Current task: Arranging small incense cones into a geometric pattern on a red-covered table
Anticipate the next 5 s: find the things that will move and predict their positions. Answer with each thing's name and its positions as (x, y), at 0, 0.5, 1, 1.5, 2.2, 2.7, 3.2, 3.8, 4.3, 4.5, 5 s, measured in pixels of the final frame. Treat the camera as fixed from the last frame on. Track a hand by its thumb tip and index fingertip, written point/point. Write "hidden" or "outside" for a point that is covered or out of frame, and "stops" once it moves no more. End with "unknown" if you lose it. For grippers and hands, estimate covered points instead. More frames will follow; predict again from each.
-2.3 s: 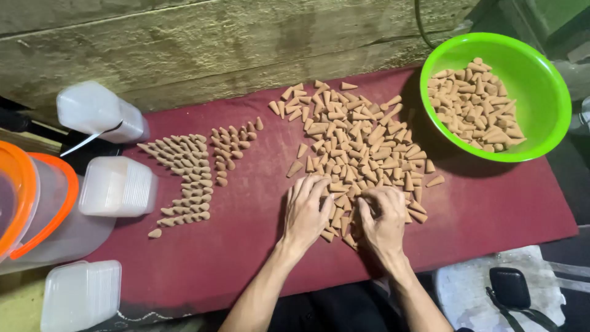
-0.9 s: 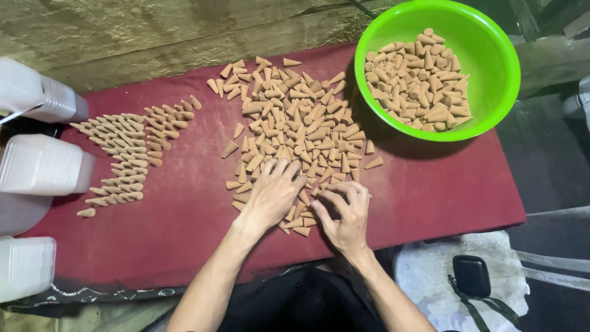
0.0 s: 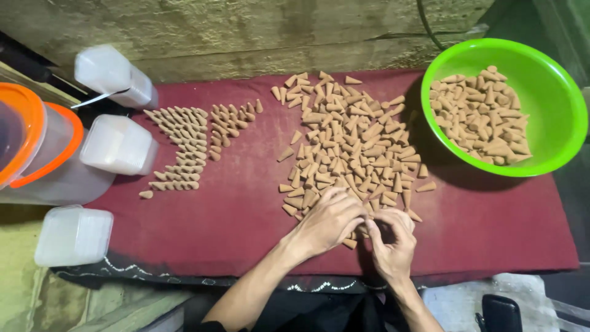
small tan incense cone: (366, 217) (289, 195) (219, 163) stops
left hand: (362, 220)/(366, 217) (270, 198)/(272, 187) (221, 198)/(196, 165) (212, 192)/(204, 165) (213, 184)/(202, 163) (224, 192)/(206, 162) (228, 185)/(210, 166) (233, 182)/(216, 164) (234, 181)/(218, 165) (233, 181)/(218, 167) (234, 185)/(223, 169)
right hand: (369, 220)/(371, 217) (281, 198)/(283, 188) (203, 166)/(199, 156) (205, 163)/(205, 155) (205, 160)/(209, 155) (208, 163)/(214, 155) (220, 167)/(217, 159) (301, 149)/(310, 135) (304, 151)/(314, 150) (305, 154)/(316, 145) (253, 165)/(261, 163)

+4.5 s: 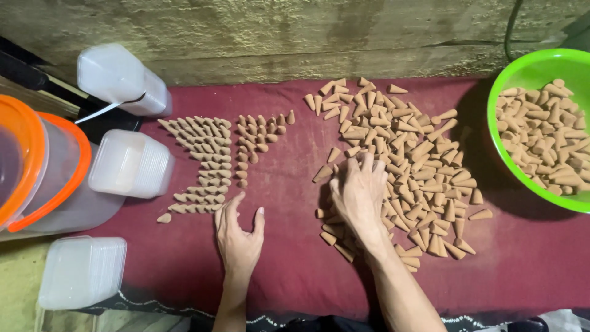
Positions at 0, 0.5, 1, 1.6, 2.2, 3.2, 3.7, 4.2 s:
small tan incense cone: hidden (293, 190) (237, 193) stops
left hand: (259, 210)/(242, 196) (265, 221)/(252, 202) (240, 216)/(222, 196) (234, 218)/(220, 197) (237, 216)/(221, 195) (234, 210)/(226, 204) (332, 226)/(323, 196) (332, 219)/(329, 209)
right hand: (338, 177)/(350, 167) (286, 197)/(293, 192) (228, 197)/(228, 192) (225, 198)/(227, 192) (227, 198)/(232, 190) (244, 201)/(246, 193) (370, 211)/(376, 202) (406, 211)/(412, 203)

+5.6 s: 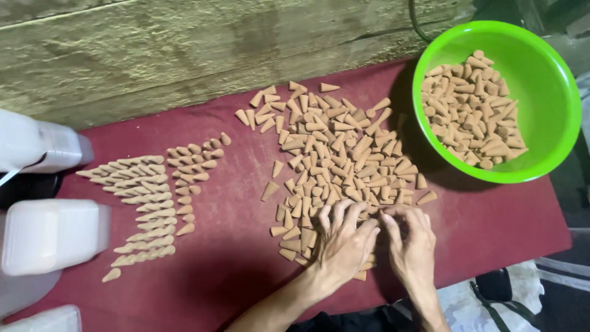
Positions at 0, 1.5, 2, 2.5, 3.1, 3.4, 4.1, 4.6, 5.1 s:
small tan incense cone: (379, 215) (247, 248) (170, 247) (171, 242) (178, 239) (179, 241) (183, 238) stops
left hand: (377, 230)/(374, 224) (234, 247)/(229, 245) (186, 265)/(165, 257) (177, 260)/(170, 261) (192, 261)/(175, 256) (193, 260)/(174, 257) (196, 259)/(167, 243) stops
right hand: (385, 216)/(387, 216) (254, 254)/(253, 238) (168, 252)/(172, 244) (174, 248)/(178, 236) (178, 245)/(184, 235) (179, 245)/(184, 237) (187, 243)/(187, 225) (190, 243)/(192, 229) (190, 243)/(191, 230)

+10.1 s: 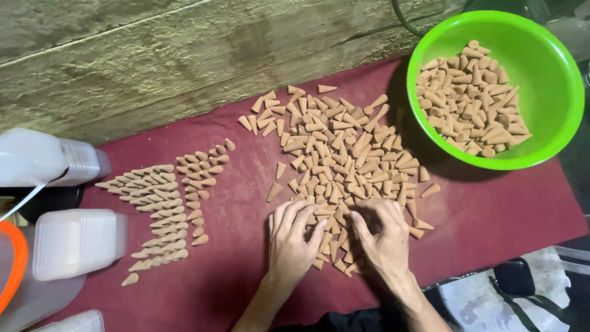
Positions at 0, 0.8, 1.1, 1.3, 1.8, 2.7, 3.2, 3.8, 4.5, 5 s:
small tan incense cone: hidden hidden hidden hidden (354, 212) (203, 254) (200, 249) stops
left hand: (324, 221)/(318, 209) (349, 210)/(351, 200) (347, 213)/(351, 202) (348, 212)/(351, 201) (341, 214)/(349, 203) (196, 267)/(184, 261) (196, 267)/(182, 257) (193, 266)/(179, 257) (192, 264)/(182, 256) (199, 268)/(181, 256)
right hand: (352, 214)/(359, 206) (358, 217)/(362, 209) (358, 213)/(368, 215) (357, 213)/(368, 214) (358, 220)/(365, 220) (186, 264)/(187, 256) (187, 259)/(188, 249) (186, 258)/(192, 247) (191, 255)/(194, 245) (193, 258)/(199, 245)

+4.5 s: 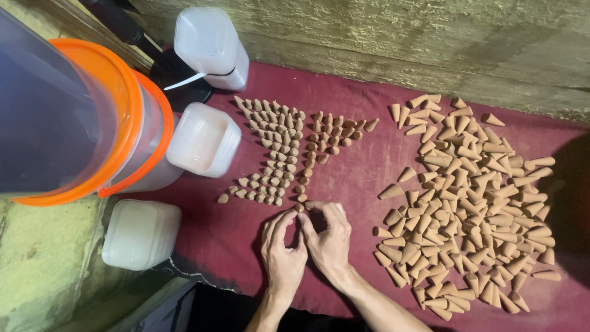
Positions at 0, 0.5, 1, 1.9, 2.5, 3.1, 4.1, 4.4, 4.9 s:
small tan incense cone: hidden hidden hidden hidden hidden (533, 265) (348, 189) (324, 171) (318, 167)
left hand: (298, 222)/(295, 211) (299, 229)/(293, 210) (302, 227)/(294, 221) (463, 249)/(465, 237) (456, 241)/(456, 231) (525, 284)/(531, 264) (342, 214)/(346, 189) (322, 204)/(325, 175) (315, 200)/(319, 171)
right hand: (300, 214)/(306, 206) (301, 217)/(309, 208) (314, 224)/(321, 214) (465, 259)/(470, 250) (493, 266)/(501, 261) (528, 265)/(530, 267) (344, 195)/(347, 184) (324, 175)/(326, 168) (318, 173)/(321, 164)

